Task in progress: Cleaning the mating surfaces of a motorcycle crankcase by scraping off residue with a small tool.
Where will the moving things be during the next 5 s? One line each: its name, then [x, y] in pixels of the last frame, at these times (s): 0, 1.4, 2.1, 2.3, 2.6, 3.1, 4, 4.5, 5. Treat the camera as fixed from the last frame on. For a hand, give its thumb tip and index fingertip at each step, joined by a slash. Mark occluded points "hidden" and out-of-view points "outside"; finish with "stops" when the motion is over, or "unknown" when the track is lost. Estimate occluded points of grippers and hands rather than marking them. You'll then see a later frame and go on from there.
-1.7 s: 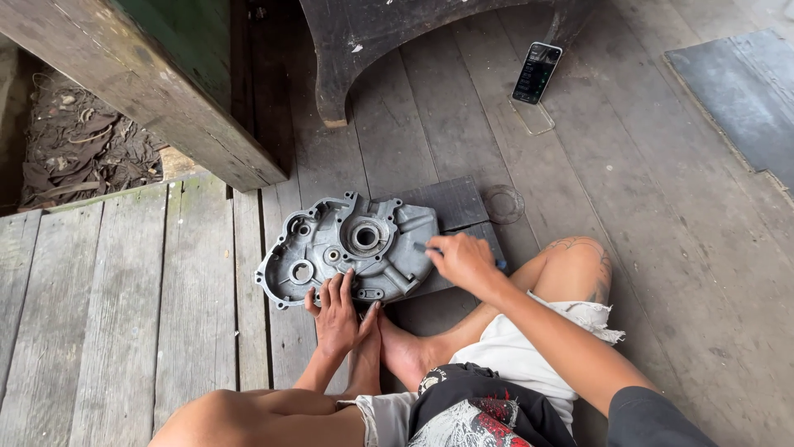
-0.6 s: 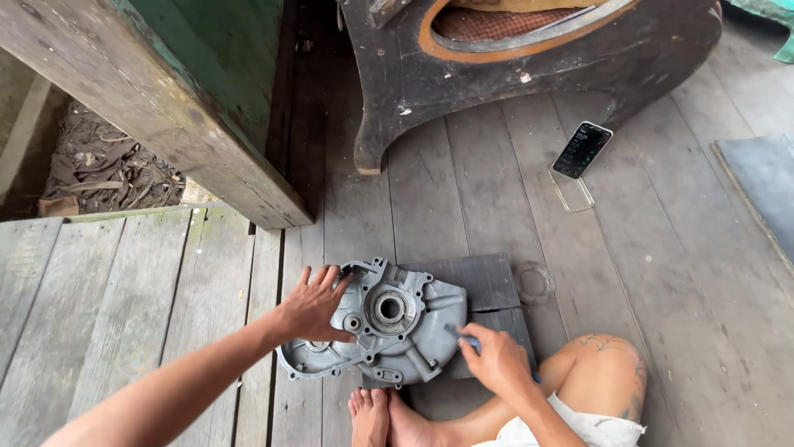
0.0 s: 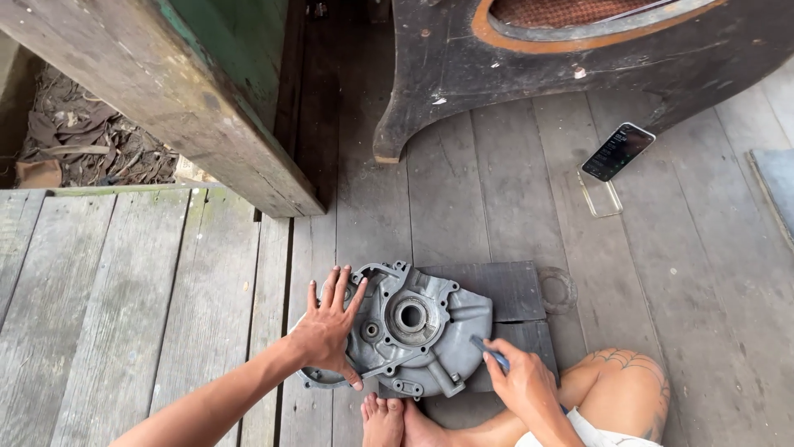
small blue-handled scraping brush: [496, 356] [498, 388] [481, 366] [477, 371] [485, 371] [486, 368] [497, 352] [498, 349] [492, 354]
left hand: [357, 391]/[363, 278] [366, 388]/[364, 281] [366, 396]/[363, 283] [373, 332]/[339, 269] [338, 295]/[320, 307] [336, 293]/[319, 299] [333, 295]/[313, 298] [330, 295]/[311, 297] [330, 294]/[316, 326]
right hand: [490, 359]/[489, 350] [492, 390]/[491, 381] [474, 367]/[472, 359] [467, 370]/[466, 362] [477, 372]/[473, 363] [477, 370]/[473, 360] [489, 354]/[489, 344] [491, 349]/[490, 340] [485, 351]/[481, 341]

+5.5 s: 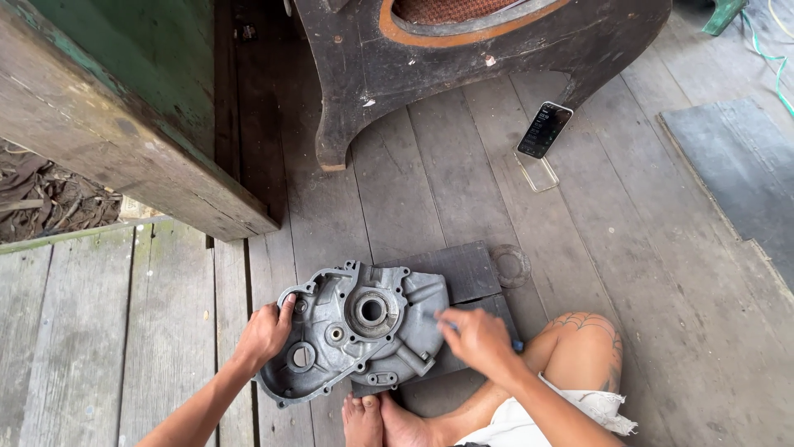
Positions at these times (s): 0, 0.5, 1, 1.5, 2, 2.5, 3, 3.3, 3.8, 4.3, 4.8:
small blue-handled scraping brush: [453, 325] [453, 327] [450, 344] [442, 344] [441, 349] [446, 334] [453, 328] [443, 339] [447, 324] [460, 317] [461, 309]
right hand: [446, 326]/[440, 317] [449, 330]/[443, 324] [442, 348]/[437, 338] [435, 347]/[430, 340] [436, 354]/[431, 349] [441, 340]/[437, 336] [446, 333]/[444, 330] [439, 344]/[437, 340] [438, 334]/[436, 325] [449, 321]/[449, 314] [457, 315]/[453, 310]

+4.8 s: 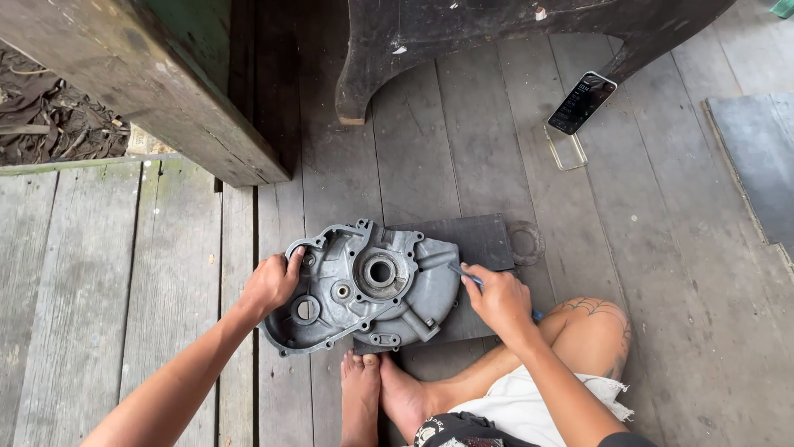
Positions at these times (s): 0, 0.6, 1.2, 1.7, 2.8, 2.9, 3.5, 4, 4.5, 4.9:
small blue-handled scraping brush: [475, 279] [463, 297] [452, 306] [450, 311] [450, 305] [471, 279] [461, 279] [467, 275] [465, 280] [450, 306]
right hand: [470, 285]/[467, 280] [456, 301]/[452, 296] [446, 312]/[444, 308] [441, 312]/[436, 303] [445, 312]/[442, 306] [462, 284]/[461, 278] [452, 285]/[449, 279] [461, 282]/[458, 276] [456, 285]/[455, 280] [439, 311]/[436, 305]

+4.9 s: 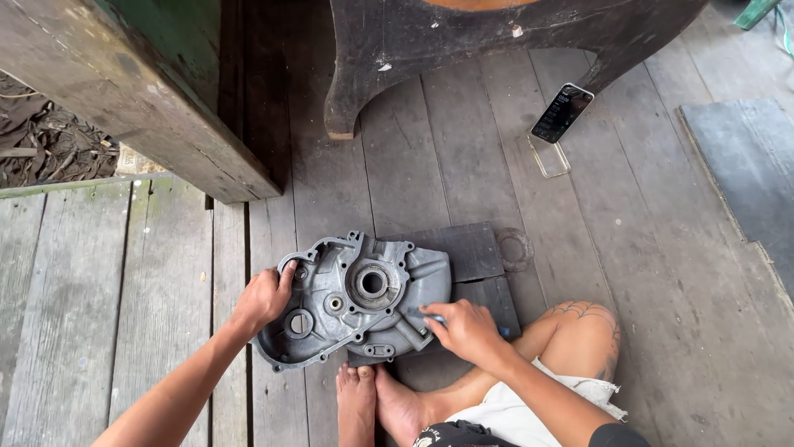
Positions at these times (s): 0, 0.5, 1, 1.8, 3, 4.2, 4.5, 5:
small blue-handled scraping brush: [440, 319] [442, 320] [449, 315] [452, 315] [445, 319] [455, 305] [452, 310] [455, 296]
right hand: [430, 325]/[428, 318] [436, 321]/[430, 312] [442, 318]/[435, 309] [444, 321]/[443, 317] [439, 327]/[435, 318] [446, 305]/[443, 296] [443, 316]/[441, 308] [447, 302]/[444, 293]

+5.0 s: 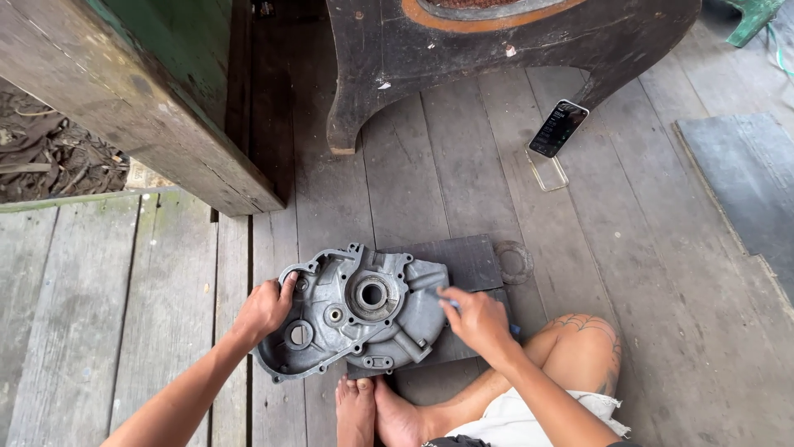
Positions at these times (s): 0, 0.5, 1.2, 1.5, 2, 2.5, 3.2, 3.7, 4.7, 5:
small blue-handled scraping brush: [454, 304] [461, 281] [463, 287] [469, 290] [442, 327] [435, 331] [451, 306] [439, 324] [451, 305] [453, 303]
right hand: [446, 310]/[443, 302] [459, 283]/[453, 280] [457, 287]/[457, 280] [464, 295]/[464, 291] [434, 334]/[432, 327] [428, 336]/[425, 330] [440, 306]/[441, 296] [430, 330]/[425, 323] [442, 309]/[438, 299] [443, 308]/[440, 298]

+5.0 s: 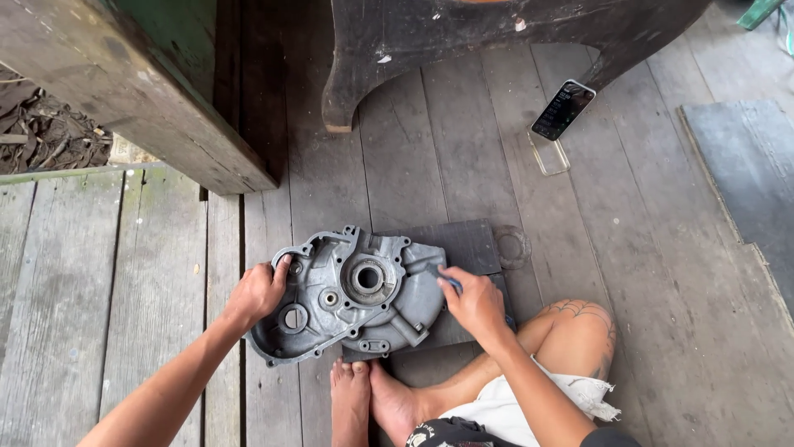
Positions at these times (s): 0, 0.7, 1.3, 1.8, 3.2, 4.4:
small blue-handled scraping brush: [454, 284] [435, 301] [434, 305] [450, 325] [449, 337] [432, 339]
left hand: [286, 259]/[277, 287] [286, 257]/[278, 283] [288, 257]/[276, 288] [286, 256]/[275, 287] [280, 260]/[271, 283] [405, 317]/[409, 308]
right hand: [443, 289]/[441, 279] [426, 306]/[422, 298] [422, 306]/[420, 295] [442, 327]/[438, 313] [440, 339]/[438, 327] [423, 347]/[430, 300]

